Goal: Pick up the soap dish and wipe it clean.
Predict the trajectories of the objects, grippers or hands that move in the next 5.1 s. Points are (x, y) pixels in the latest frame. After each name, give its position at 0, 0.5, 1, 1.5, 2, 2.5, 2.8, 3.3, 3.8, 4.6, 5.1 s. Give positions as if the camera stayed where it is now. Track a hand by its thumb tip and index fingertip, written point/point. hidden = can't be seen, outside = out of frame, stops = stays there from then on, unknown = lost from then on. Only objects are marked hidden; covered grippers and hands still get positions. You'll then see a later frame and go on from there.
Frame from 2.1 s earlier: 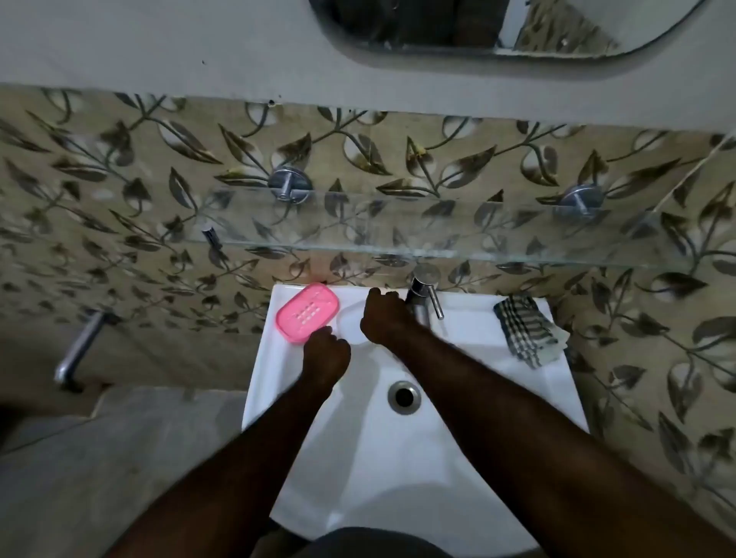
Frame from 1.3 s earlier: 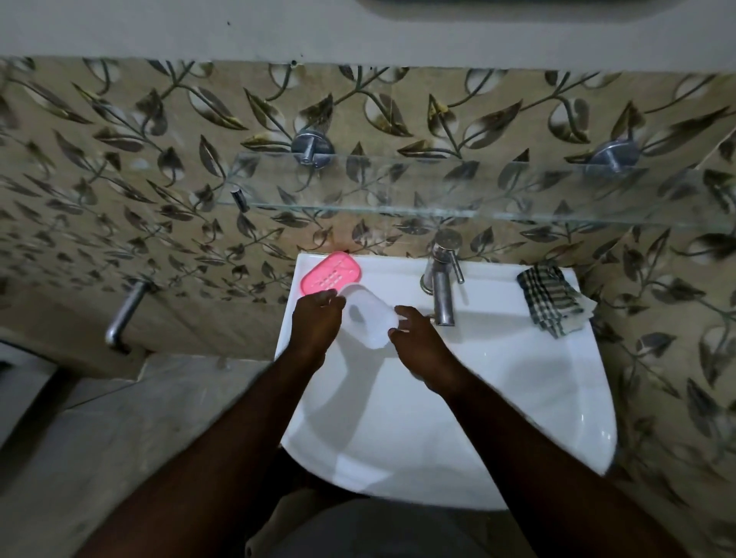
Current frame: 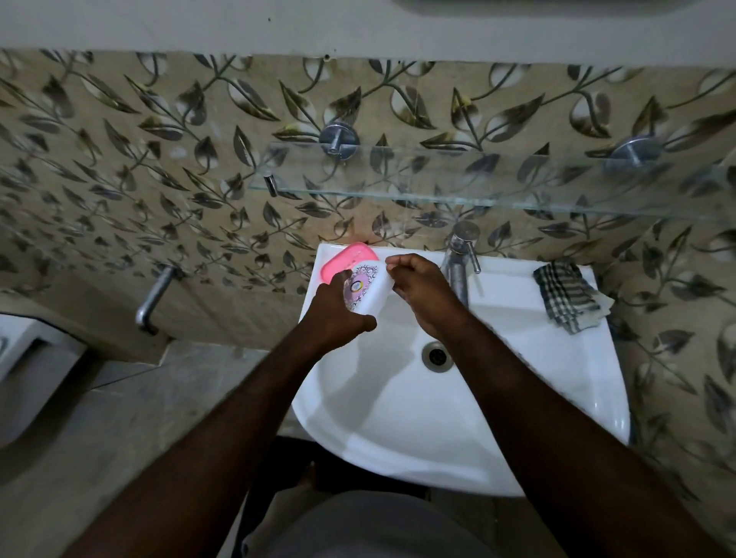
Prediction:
white soap dish with pink print: (367, 288) (389, 277) (411, 309) (425, 303) (429, 273) (422, 272) (421, 270) (420, 293) (406, 269) (379, 293) (399, 256)
checkered cloth: (570, 296) (570, 296) (570, 296) (570, 296) (557, 276) (557, 278) (554, 287) (463, 322) (397, 329) (389, 310) (386, 326)
left hand: (377, 322)/(350, 270) (400, 321)/(368, 251) (376, 272)/(367, 266) (442, 324)/(423, 279) (433, 263)/(446, 265) (408, 235)/(439, 249) (412, 232)/(437, 250) (416, 267)/(442, 277) (396, 254)/(425, 267) (387, 256)/(424, 275) (388, 225)/(424, 246)
right hand: (387, 268)/(384, 263) (406, 264)/(411, 252) (431, 290)/(435, 270) (425, 290)/(430, 272) (539, 280)/(546, 281) (566, 294)/(568, 291) (573, 270)/(563, 270) (461, 304)/(453, 289) (382, 299)/(379, 309) (385, 278)/(378, 285) (374, 298)/(373, 309)

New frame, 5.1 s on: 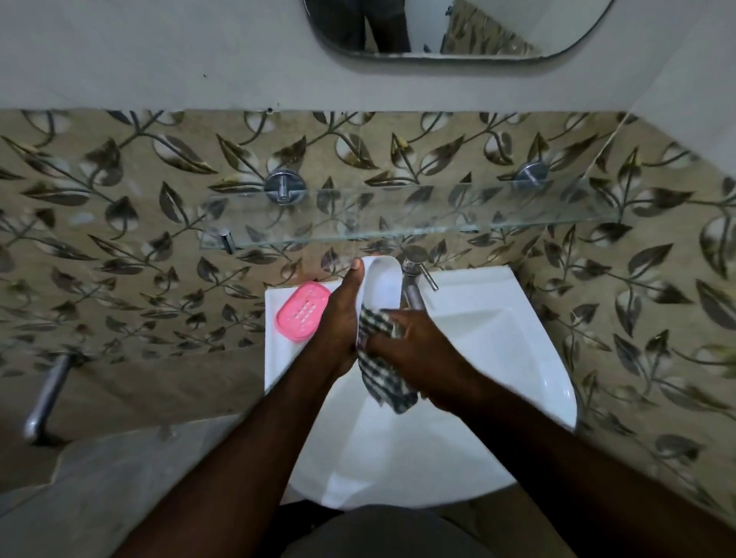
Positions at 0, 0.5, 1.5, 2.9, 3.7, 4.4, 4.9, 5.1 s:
white soap dish with pink print: (378, 292) (394, 289) (395, 289) (392, 291) (394, 294) (394, 292) (389, 288) (385, 292)
checkered cloth: (384, 362) (405, 360) (400, 373) (392, 343) (393, 347) (395, 343) (390, 371) (392, 343)
left hand: (364, 265)/(398, 278) (379, 259)/(405, 269) (380, 251)/(396, 257) (372, 251)/(395, 267) (376, 254)/(390, 269) (379, 248)/(387, 264) (371, 246)/(387, 263) (370, 247)/(381, 268)
right hand: (368, 339)/(369, 350) (383, 327)/(381, 337) (384, 342)/(371, 335) (398, 357)/(381, 333) (383, 355)/(376, 343) (399, 354)/(386, 338) (379, 351)/(364, 333) (400, 363)/(377, 338)

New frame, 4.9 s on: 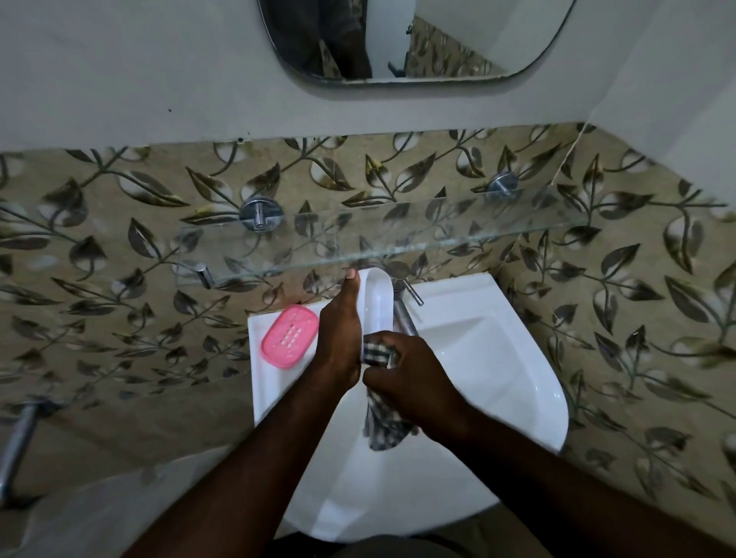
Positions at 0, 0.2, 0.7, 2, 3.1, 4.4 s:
checkered cloth: (384, 397) (384, 365) (385, 361) (381, 353) (370, 355) (370, 410)
left hand: (355, 268)/(371, 283) (354, 269)/(366, 288) (366, 281)/(385, 298) (375, 294)/(389, 294) (357, 285)/(381, 293) (354, 287)/(375, 294)
right hand: (371, 375)/(354, 358) (393, 384)/(368, 361) (371, 363)/(378, 362) (392, 376)/(371, 344) (377, 371)/(355, 338) (359, 382)/(351, 375)

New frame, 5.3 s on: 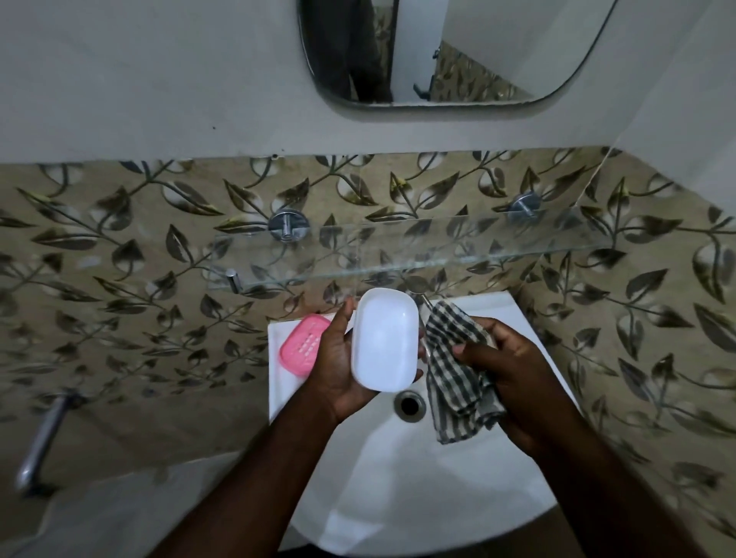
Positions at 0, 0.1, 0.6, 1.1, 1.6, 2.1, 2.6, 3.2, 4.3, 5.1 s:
white soap dish with pink print: (384, 339) (387, 341) (385, 346) (388, 337) (393, 346) (379, 323) (389, 340) (440, 320) (387, 345) (422, 367)
checkered cloth: (458, 370) (452, 362) (383, 347) (400, 370) (390, 341) (378, 404) (376, 383) (432, 365) (432, 371) (451, 410)
left hand: (356, 300)/(404, 311) (364, 301)/(408, 312) (366, 313)/(410, 333) (376, 307)/(405, 320) (375, 304)/(413, 328) (354, 287)/(383, 299) (365, 298)/(404, 311) (423, 288)/(445, 302) (393, 303)/(396, 313) (415, 326)/(421, 326)
right hand: (456, 350)/(448, 326) (448, 340)/(442, 313) (395, 367)/(379, 365) (401, 337)/(398, 341) (401, 359)/(380, 350) (366, 366)/(362, 361) (394, 393)/(368, 387) (437, 369)/(439, 354) (422, 334)/(414, 325) (430, 368)/(422, 357)

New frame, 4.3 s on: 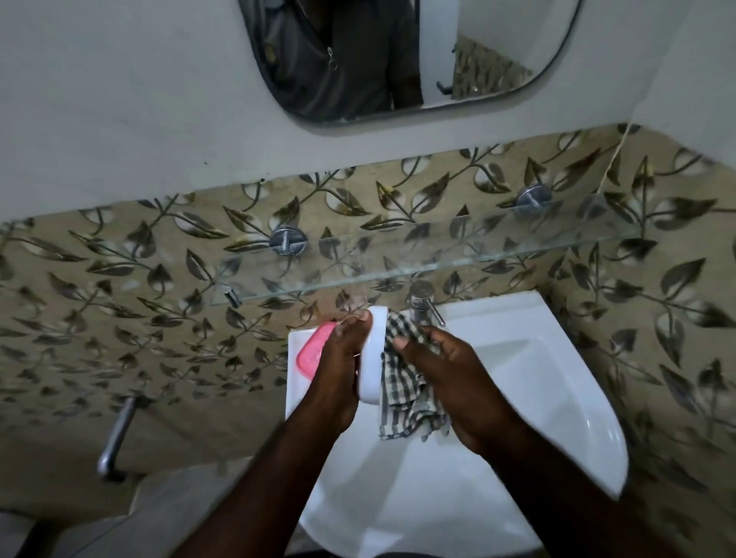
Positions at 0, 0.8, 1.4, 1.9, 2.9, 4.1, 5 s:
white soap dish with pink print: (373, 353) (404, 375) (416, 381) (440, 426) (424, 372) hidden (404, 344)
checkered cloth: (408, 380) (440, 420) (479, 364) (425, 351) (444, 328) (410, 347) (444, 363)
left hand: (373, 312)/(385, 321) (396, 334)/(404, 333) (430, 344)/(412, 318) (475, 418)/(464, 380) (458, 370)/(449, 346) (422, 362)/(439, 345) (426, 363)/(407, 308)
right hand: (396, 343)/(391, 333) (419, 376)/(412, 365) (465, 345)/(466, 336) (429, 365)/(414, 350) (453, 341)/(423, 306) (427, 354)/(393, 323) (426, 341)/(428, 302)

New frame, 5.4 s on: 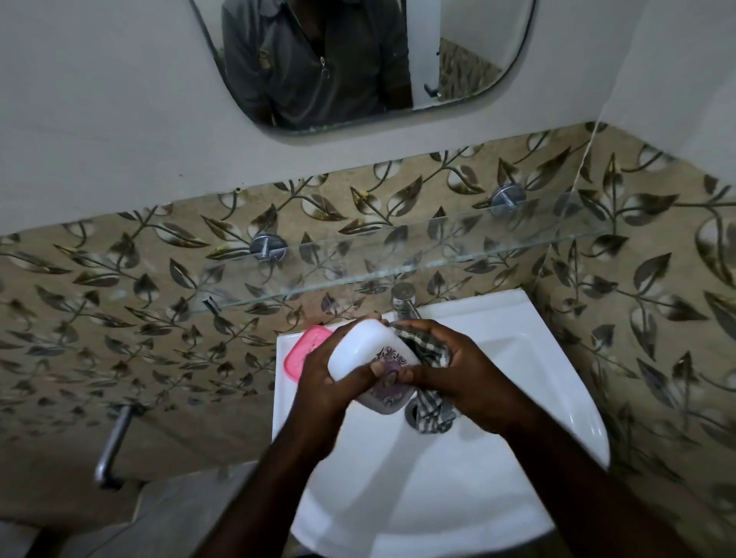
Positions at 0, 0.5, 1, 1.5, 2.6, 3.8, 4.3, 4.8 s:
white soap dish with pink print: (374, 366) (383, 383) (376, 356) (415, 304) (378, 339) (364, 347) (368, 332) (333, 355)
checkered cloth: (429, 380) (427, 361) (394, 337) (386, 358) (398, 316) (386, 327) (411, 362) (339, 331)
left hand: (384, 368)/(377, 326) (385, 401)/(392, 376) (392, 370)/(379, 373) (399, 357)/(402, 353) (393, 351)/(384, 365) (387, 359)/(376, 369) (387, 366)/(381, 342) (354, 343)/(355, 331)
right hand: (398, 377)/(392, 330) (406, 367)/(388, 335) (414, 347)/(383, 307) (406, 360)/(369, 323) (424, 327)/(386, 291) (405, 345)/(371, 293) (396, 325)/(392, 297) (358, 339)/(324, 302)

